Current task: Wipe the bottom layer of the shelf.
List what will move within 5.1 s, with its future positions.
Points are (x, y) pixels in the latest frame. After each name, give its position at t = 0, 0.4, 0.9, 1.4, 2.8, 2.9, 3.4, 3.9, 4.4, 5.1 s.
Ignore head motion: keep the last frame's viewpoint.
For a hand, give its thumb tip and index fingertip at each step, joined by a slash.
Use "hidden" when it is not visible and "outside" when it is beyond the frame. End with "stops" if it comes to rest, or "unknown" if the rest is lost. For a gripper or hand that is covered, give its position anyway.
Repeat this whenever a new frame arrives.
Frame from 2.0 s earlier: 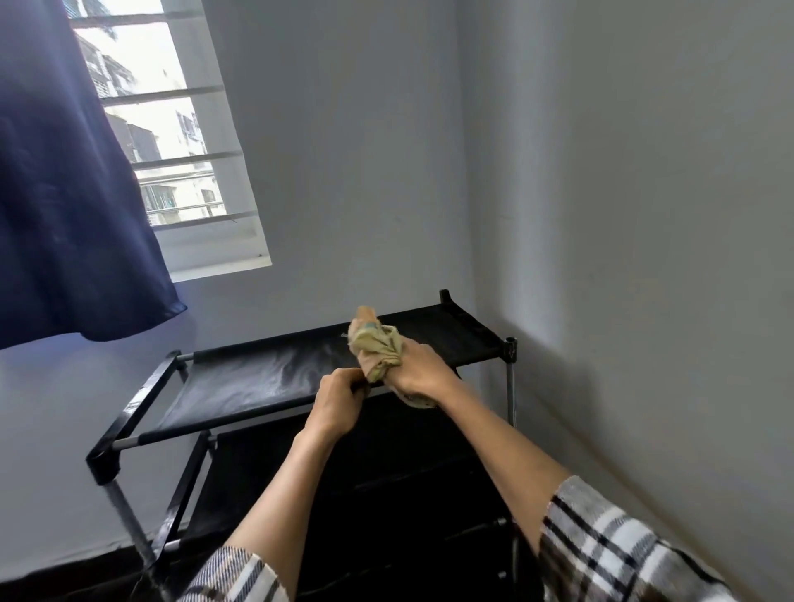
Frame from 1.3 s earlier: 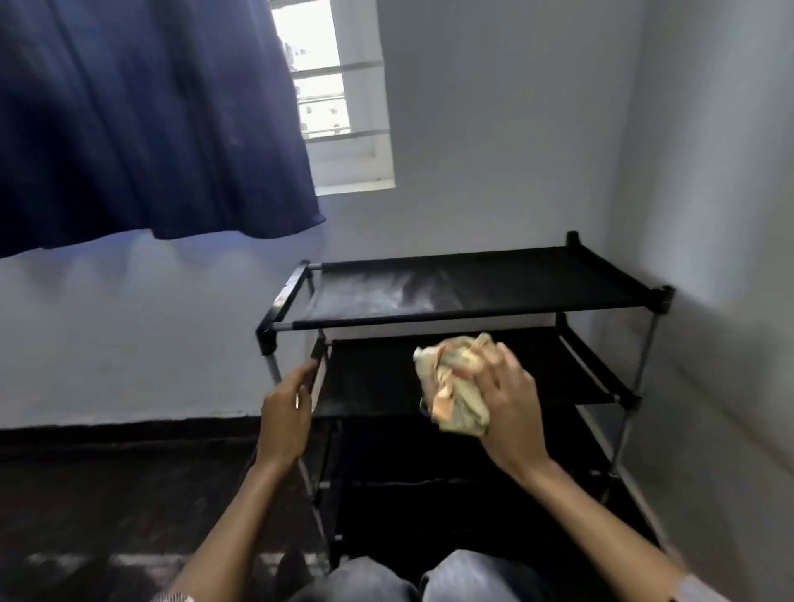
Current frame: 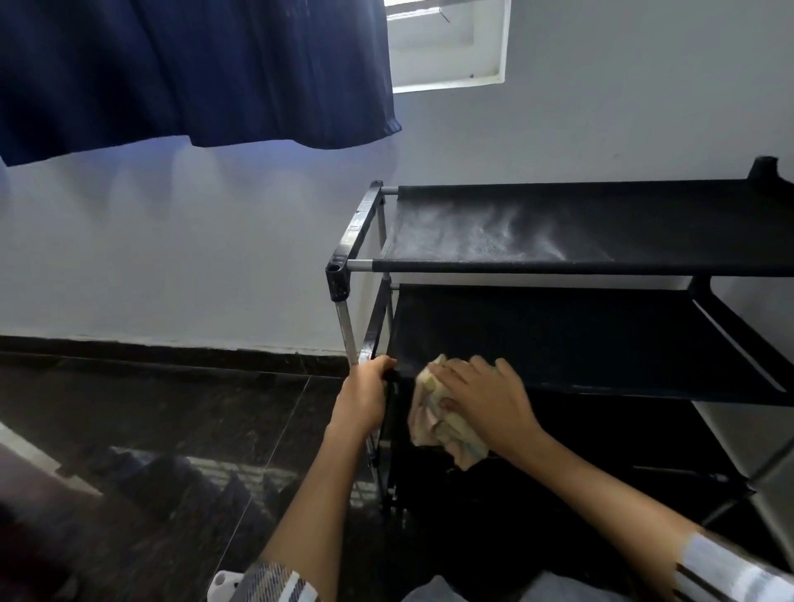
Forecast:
yellow cleaning cloth: (440, 418) (406, 426) (470, 424) (486, 425) (524, 427) (570, 431) (543, 370) (584, 384) (527, 383) (620, 391)
left hand: (377, 379)/(395, 358) (379, 374)/(394, 368) (378, 382)/(400, 370) (378, 378)/(398, 363) (370, 379)/(396, 365) (385, 383)/(397, 373) (495, 370)/(492, 385) (494, 381)/(498, 363) (494, 383)/(503, 376) (492, 381)/(495, 367)
right hand: (450, 407)/(439, 371) (398, 387)/(393, 374) (474, 406)/(457, 382) (493, 413)/(475, 384) (519, 388)/(507, 372) (562, 392)/(549, 376) (496, 364)/(499, 360) (582, 375)/(586, 352) (516, 388)/(521, 361) (612, 388)/(619, 372)

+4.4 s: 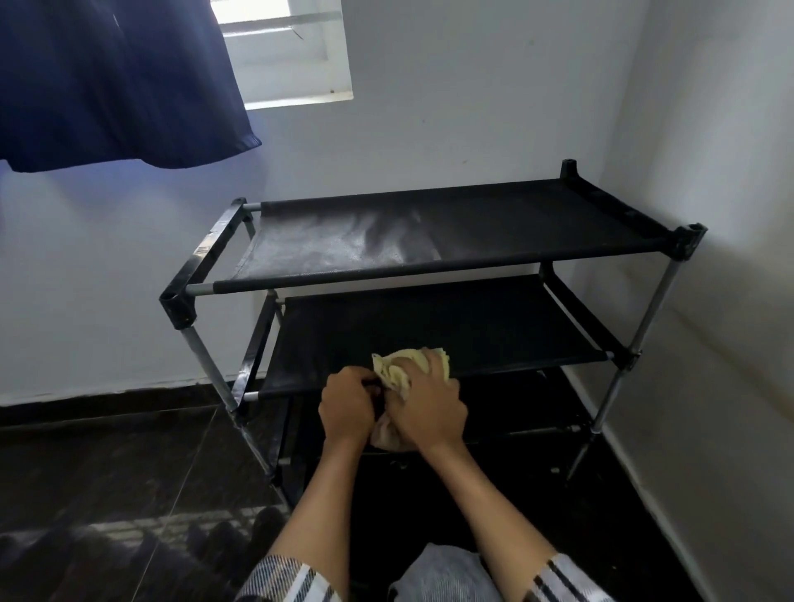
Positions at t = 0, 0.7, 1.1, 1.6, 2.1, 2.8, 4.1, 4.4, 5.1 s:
yellow cleaning cloth: (399, 379) (477, 371) (409, 379) (455, 397) (478, 382) (480, 385) (533, 384) (524, 405) (524, 372)
left hand: (371, 383)/(381, 375) (369, 382)/(374, 368) (373, 384)/(378, 371) (417, 375)/(424, 355) (431, 372)/(455, 374) (431, 375)/(449, 370) (429, 372)/(441, 362) (478, 369)/(486, 348) (470, 367)/(484, 357)
right hand: (389, 385)/(394, 358) (469, 370)/(477, 355) (400, 382)/(401, 364) (445, 415)/(438, 382) (460, 403)/(462, 369) (466, 409)/(460, 373) (529, 399)/(516, 370) (515, 410)/(513, 383) (525, 372)/(513, 350)

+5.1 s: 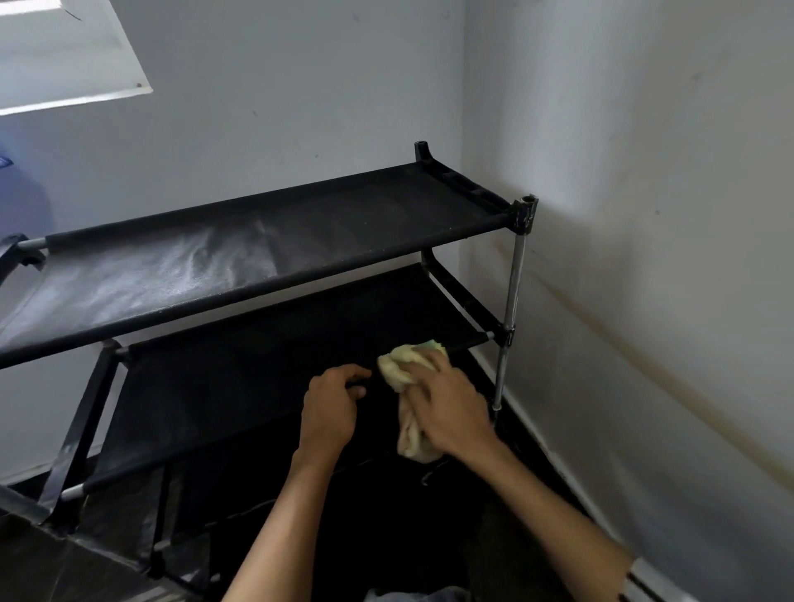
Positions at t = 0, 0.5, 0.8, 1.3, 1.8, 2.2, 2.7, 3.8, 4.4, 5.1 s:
yellow cleaning cloth: (409, 379) (407, 401) (473, 389) (437, 395) (402, 413) (375, 430) (411, 495) (208, 513) (267, 517) (285, 502)
left hand: (355, 385)/(370, 369) (353, 385)/(367, 369) (355, 384)/(368, 367) (357, 384)/(371, 368) (357, 386)/(373, 370) (358, 384)/(375, 377) (254, 474)/(275, 456) (168, 553)/(174, 514) (164, 570)/(184, 518) (189, 537)/(192, 514)
right hand: (410, 379)/(396, 356) (406, 414)/(389, 391) (482, 379)/(466, 360) (449, 376)/(444, 356) (411, 388)/(400, 369) (382, 398)/(372, 378) (414, 444)/(379, 465) (220, 558)/(194, 544) (252, 560)/(220, 547) (287, 538)/(275, 512)

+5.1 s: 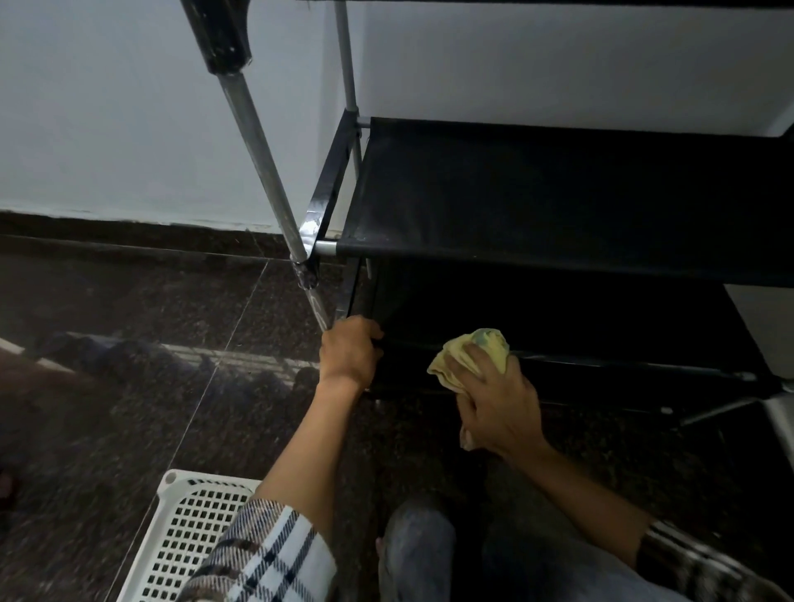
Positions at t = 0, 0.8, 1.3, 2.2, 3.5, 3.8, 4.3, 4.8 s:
yellow cleaning cloth: (470, 360) (412, 349) (437, 357) (508, 369) (541, 363) (522, 379) (468, 364) (507, 371)
left hand: (374, 345)/(377, 325) (371, 335)/(381, 331) (376, 339)/(382, 331) (387, 341)/(382, 340) (386, 345)/(381, 340) (387, 345)/(380, 341) (386, 343)/(383, 338) (462, 354)/(455, 333)
right hand: (464, 395)/(456, 364) (396, 384)/(392, 344) (429, 396)/(423, 361) (506, 342)/(516, 343) (526, 329)/(542, 325) (502, 335)/(500, 335) (448, 399)/(450, 353) (478, 392)/(486, 355)

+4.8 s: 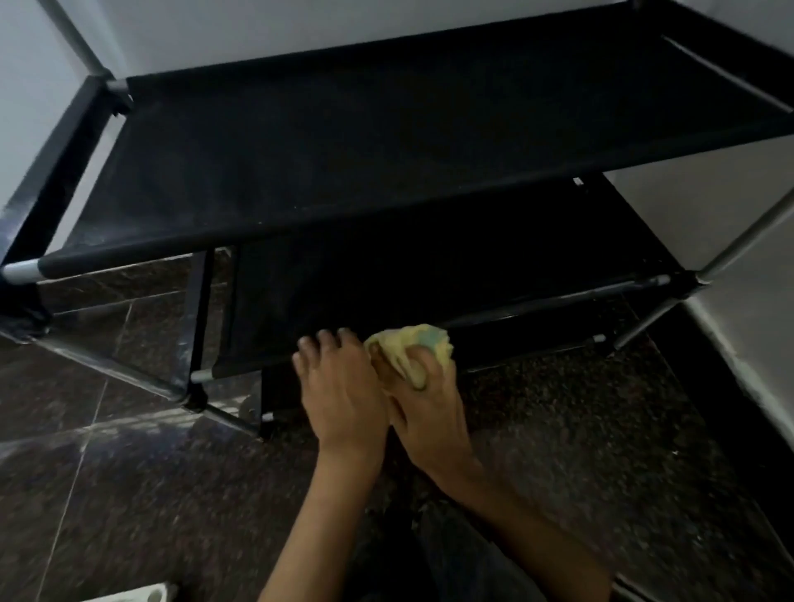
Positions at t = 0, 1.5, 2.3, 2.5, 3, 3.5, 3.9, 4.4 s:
yellow cleaning cloth: (409, 354) (495, 357) (477, 339) (497, 344) (524, 346) (503, 351) (615, 312) (572, 316)
left hand: (345, 352)/(336, 327) (346, 358)/(365, 326) (347, 360)/(365, 328) (349, 363)/(367, 331) (351, 359)/(367, 332) (356, 351)/(367, 324) (357, 342)/(368, 322) (489, 325)/(501, 294)
right hand: (386, 389)/(377, 343) (466, 373)/(467, 336) (452, 361)/(452, 316) (508, 334)/(529, 290) (524, 314)/(525, 299) (465, 292)/(488, 289) (576, 270)/(589, 266) (551, 334)/(553, 284)

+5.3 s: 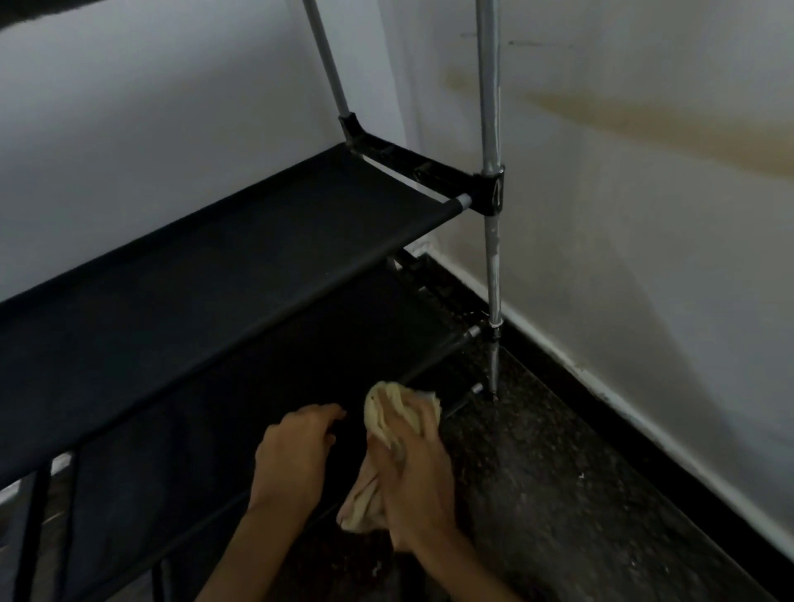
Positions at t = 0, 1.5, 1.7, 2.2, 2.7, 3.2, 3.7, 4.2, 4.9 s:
yellow cleaning cloth: (391, 437) (410, 424) (450, 382) (449, 380) (442, 386) (446, 392) (411, 512) (382, 539) (240, 594)
left hand: (328, 422)/(346, 393) (341, 426)/(355, 382) (341, 423)/(358, 383) (334, 418)/(355, 379) (336, 417)/(356, 376) (338, 429)/(352, 377) (296, 482)/(314, 425) outside outside
right hand: (367, 435)/(363, 392) (400, 387)/(398, 354) (448, 333)/(448, 321) (451, 332)/(449, 324) (451, 334)/(454, 314) (446, 343)/(447, 321) (378, 467)/(369, 435) (357, 564)/(340, 529) outside

